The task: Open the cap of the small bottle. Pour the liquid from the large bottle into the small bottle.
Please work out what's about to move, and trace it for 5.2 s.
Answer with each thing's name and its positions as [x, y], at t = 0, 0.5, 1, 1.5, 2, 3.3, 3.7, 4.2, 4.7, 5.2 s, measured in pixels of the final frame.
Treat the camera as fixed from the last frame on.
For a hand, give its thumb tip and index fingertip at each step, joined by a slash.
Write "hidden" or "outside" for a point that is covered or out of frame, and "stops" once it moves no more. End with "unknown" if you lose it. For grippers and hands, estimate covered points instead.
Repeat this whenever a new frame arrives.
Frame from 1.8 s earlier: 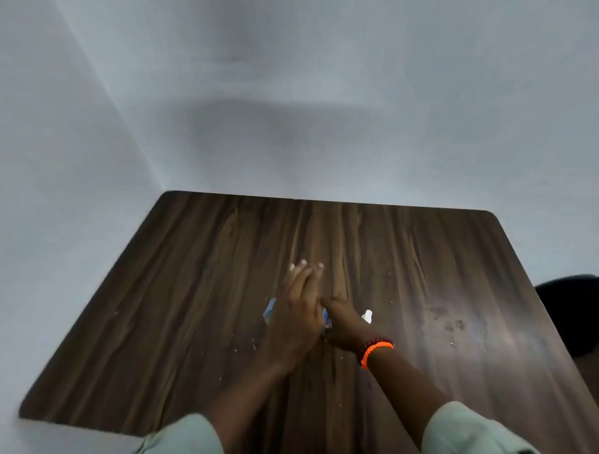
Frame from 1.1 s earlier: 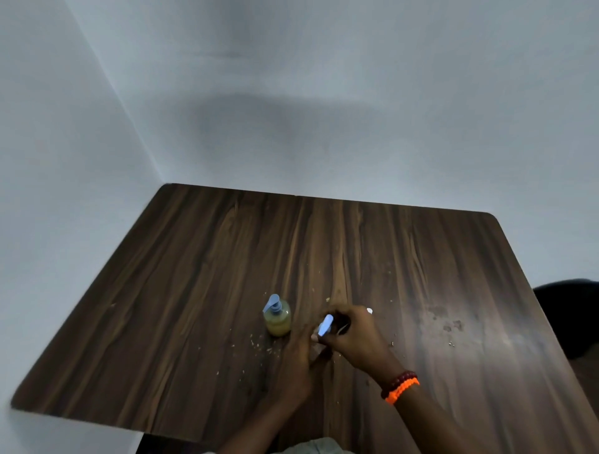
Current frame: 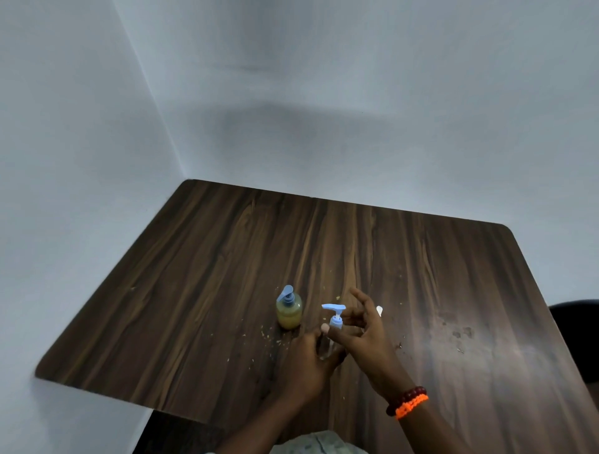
small clear plastic bottle: [328, 345] [328, 347] [326, 346] [298, 350] [278, 339] [271, 350] [270, 343] [267, 334] [272, 336] [272, 336]
small blue pump cap with dip tube: [336, 317] [338, 320] [337, 310] [322, 310] [308, 324] stops
large pump bottle of yellow-green liquid: [289, 310] [289, 310] [289, 310] [289, 310] [289, 310] [308, 402] [307, 404] [306, 370] stops
left hand: [349, 341]/[348, 328] [349, 343]/[345, 334] [343, 347]/[335, 334] [313, 360]/[302, 350] [291, 344]/[284, 337] [289, 352]/[288, 339] [290, 346]/[291, 328] [286, 337]/[288, 321] [288, 341]/[292, 327] [291, 339]/[293, 325]
right hand: [329, 331]/[349, 291] [332, 329]/[349, 291] [334, 321]/[345, 296] [331, 318]/[335, 304] [319, 323]/[323, 288] [281, 395]/[311, 327] [278, 394]/[312, 325] [284, 373]/[292, 315] [286, 371]/[295, 313] [286, 370]/[298, 314]

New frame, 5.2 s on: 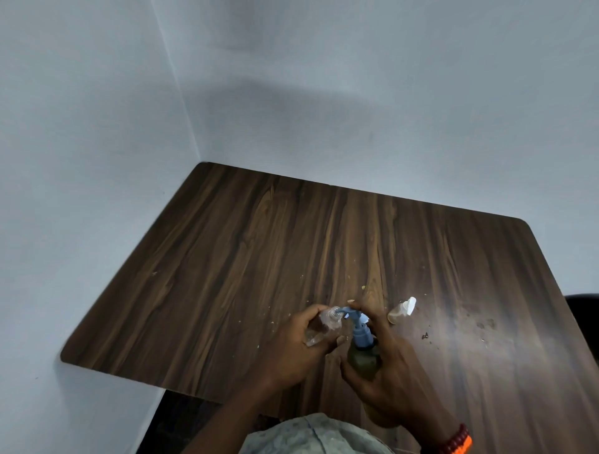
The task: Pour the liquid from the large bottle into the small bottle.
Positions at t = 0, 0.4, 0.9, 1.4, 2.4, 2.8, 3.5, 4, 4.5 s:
small clear plastic bottle: [323, 326] [324, 326] [326, 328] [327, 334] [323, 323] [324, 330] [322, 331] [324, 339] [325, 340]
large pump bottle of yellow-green liquid: [365, 360] [366, 361] [367, 363] [365, 365] [356, 359] [357, 364] [358, 368] [358, 372] [358, 373]
left hand: [346, 330]/[342, 315] [346, 332]/[344, 315] [348, 335]/[346, 317] [349, 335]/[346, 320] [342, 328]/[336, 314] [345, 336]/[341, 319] [343, 343]/[335, 321] [342, 350]/[335, 327] [344, 350]/[337, 328]
right hand: [339, 360]/[352, 304] [341, 359]/[353, 307] [342, 360]/[354, 313] [341, 361]/[354, 315] [335, 356]/[345, 310] [335, 361]/[345, 317] [336, 368]/[348, 319] [338, 369]/[348, 325] [339, 371]/[348, 324]

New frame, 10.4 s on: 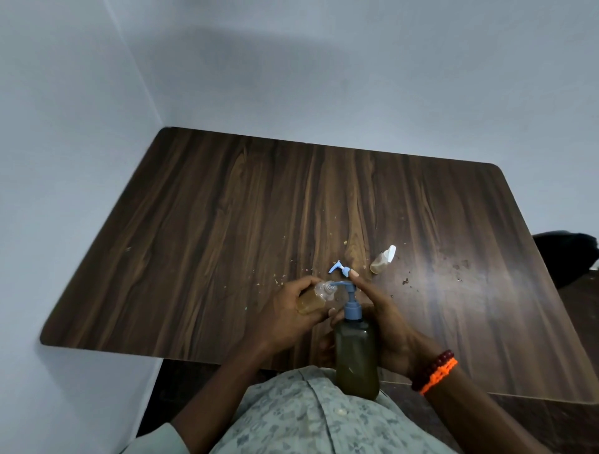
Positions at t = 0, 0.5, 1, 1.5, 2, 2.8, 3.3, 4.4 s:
right hand: [348, 274]/[321, 310] [347, 276]/[325, 290] [342, 262]/[328, 283] [346, 276]/[329, 285] [344, 278]/[328, 292] [346, 271]/[330, 288] [344, 273]/[329, 284] [343, 273]/[332, 298]

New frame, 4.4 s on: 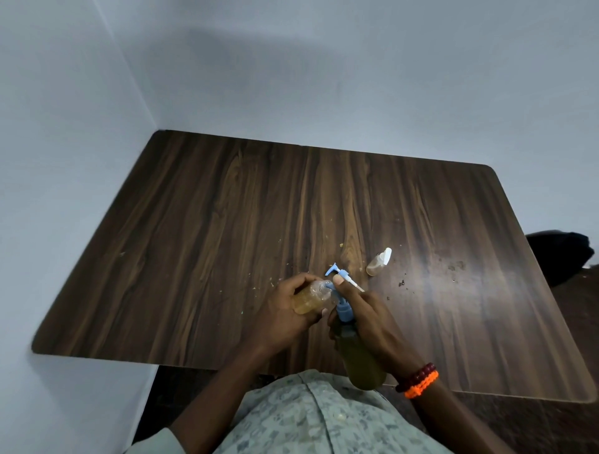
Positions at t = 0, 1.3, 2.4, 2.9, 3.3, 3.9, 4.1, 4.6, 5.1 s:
large pump bottle of yellow-green liquid: [357, 347] [359, 352] [358, 357] [356, 359] [350, 360] [353, 358] [355, 356] stops
right hand: [338, 278]/[327, 303] [346, 284]/[337, 301] [346, 287]/[334, 300] [346, 285]/[328, 295] [349, 289]/[327, 296] [350, 291]/[325, 305] [351, 289]/[328, 297] [348, 290]/[325, 300] [348, 284]/[329, 292]

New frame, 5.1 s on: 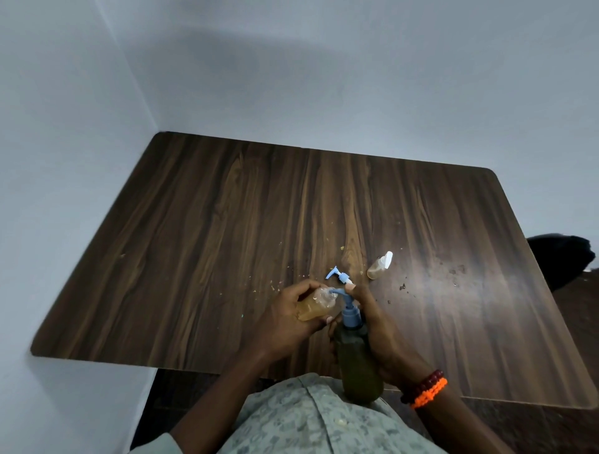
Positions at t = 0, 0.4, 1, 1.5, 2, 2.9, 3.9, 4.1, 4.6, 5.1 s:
right hand: [350, 289]/[330, 296] [345, 287]/[328, 298] [352, 291]/[328, 300] [349, 286]/[329, 299] [350, 290]/[330, 300] [347, 294]/[329, 309] [347, 290]/[331, 308] [347, 286]/[331, 302] [350, 286]/[336, 306] [343, 291]/[334, 307]

